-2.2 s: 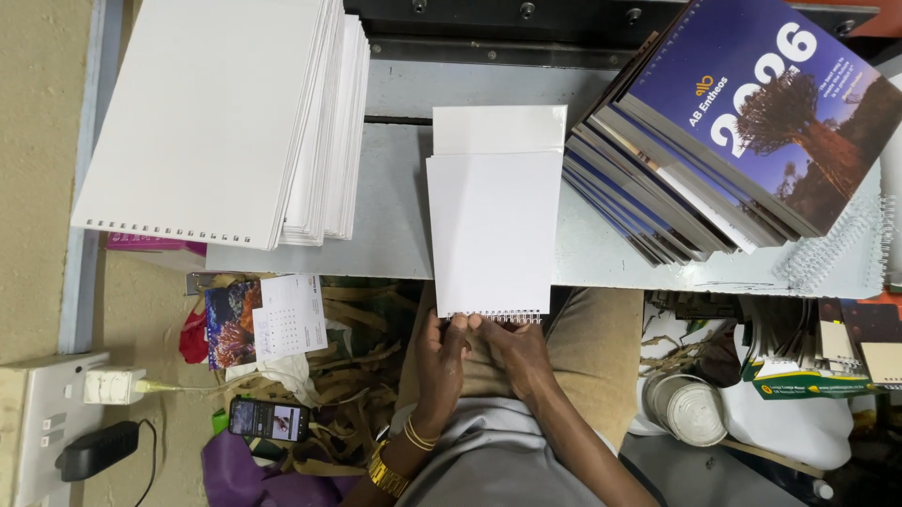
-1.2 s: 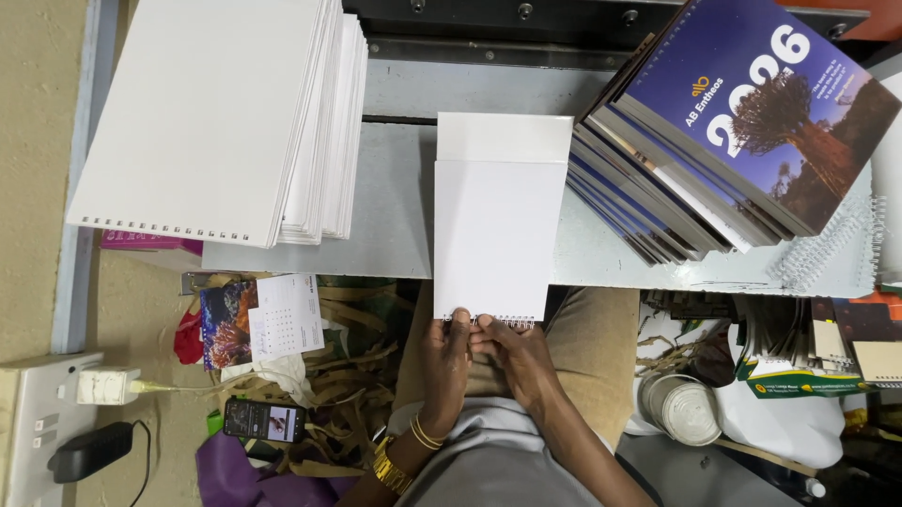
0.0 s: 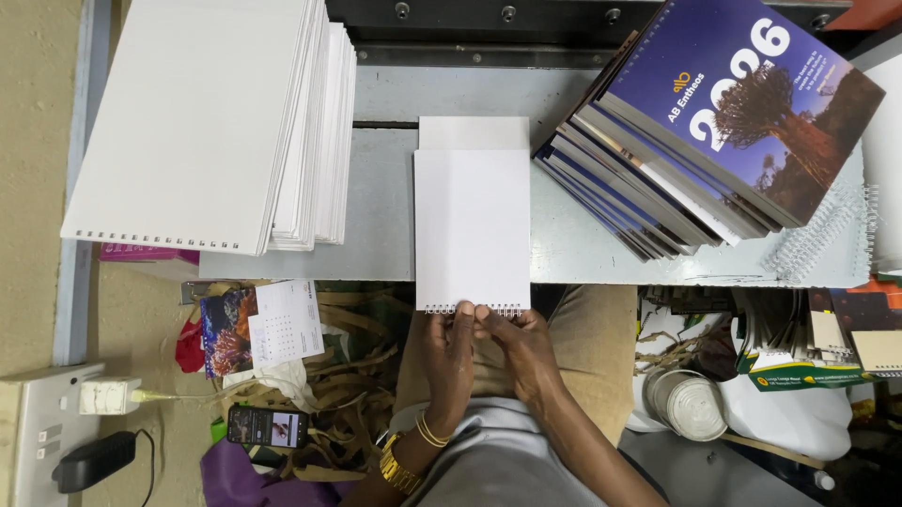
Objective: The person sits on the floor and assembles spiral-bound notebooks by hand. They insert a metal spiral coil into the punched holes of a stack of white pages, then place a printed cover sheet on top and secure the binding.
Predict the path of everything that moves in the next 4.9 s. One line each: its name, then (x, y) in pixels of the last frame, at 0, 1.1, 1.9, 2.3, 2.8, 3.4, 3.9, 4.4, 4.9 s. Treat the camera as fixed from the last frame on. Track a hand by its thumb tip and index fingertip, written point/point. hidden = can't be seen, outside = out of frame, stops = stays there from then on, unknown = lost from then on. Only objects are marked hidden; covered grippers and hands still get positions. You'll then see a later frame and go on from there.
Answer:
stack of white punched pages: (472, 215) (472, 222) (473, 220) (473, 220) (474, 217) (464, 219) (459, 223) (453, 225) (461, 222)
left hand: (467, 310)/(471, 320) (481, 317)/(485, 324) (487, 323)/(488, 335) (490, 318)/(495, 328) (494, 318)/(489, 340) (499, 319)/(494, 340) (493, 317)/(490, 335) (497, 321)/(498, 344) (491, 316)/(493, 332)
right hand: (480, 310)/(491, 314) (497, 317)/(504, 324) (502, 323)/(504, 323) (506, 321)/(512, 327) (508, 320)/(511, 327) (508, 317)/(507, 309) (504, 317)/(502, 311) stops

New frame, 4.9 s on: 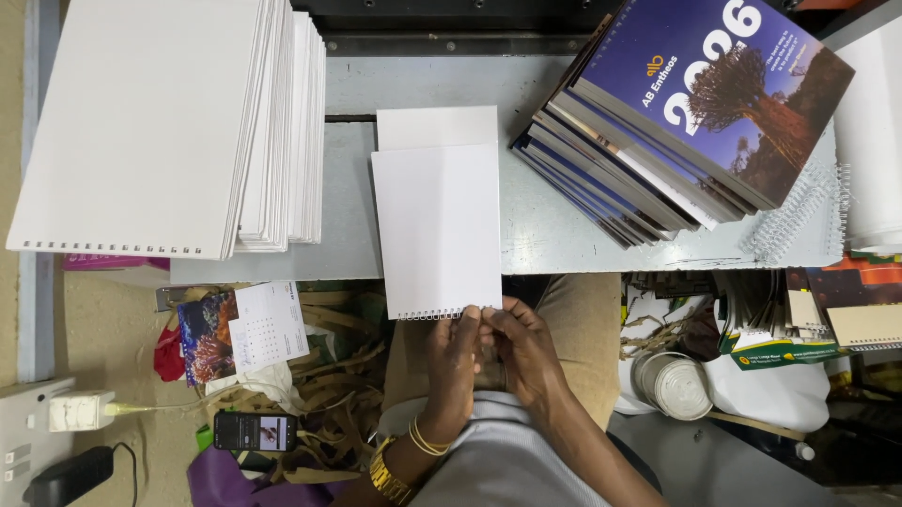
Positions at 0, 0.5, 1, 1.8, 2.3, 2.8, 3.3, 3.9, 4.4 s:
stack of white punched pages: (440, 215) (438, 216) (427, 220) (421, 214) (422, 219) (431, 217) (436, 220) (439, 221) (452, 218)
metal spiral binding coil: (445, 314) (446, 314) (445, 320) (441, 315) (437, 317) (446, 313) (453, 319) (455, 318) (469, 315)
left hand: (474, 309)/(477, 326) (472, 308)/(476, 322) (470, 309)/(481, 322) (467, 310)/(469, 333) (457, 306)/(460, 324) (412, 309)/(416, 317) (420, 319)/(430, 332) (431, 332)/(432, 332) (422, 329)/(431, 326)
right hand: (487, 311)/(489, 309) (484, 310)/(486, 307) (484, 317)/(483, 306) (481, 310)/(482, 307) (472, 308)/(470, 304) (483, 302)/(477, 307) (467, 321)/(469, 320) (454, 318)/(460, 327) (450, 318)/(462, 336)

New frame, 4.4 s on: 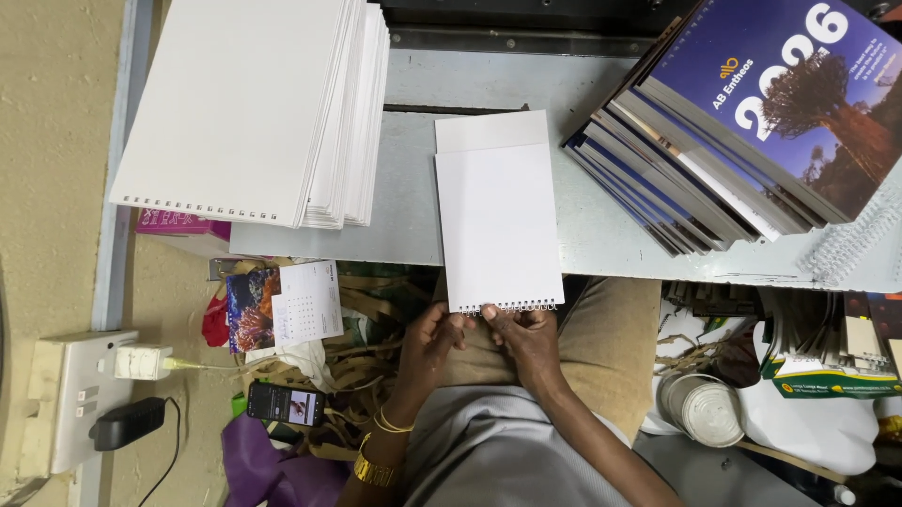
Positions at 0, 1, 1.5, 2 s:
left hand: (460, 317)/(468, 316) (475, 308)/(480, 312) (477, 313)/(482, 322) (484, 312)/(488, 326)
right hand: (487, 310)/(497, 329) (544, 302)/(537, 308) (560, 297)/(545, 306) (558, 302)/(543, 308)

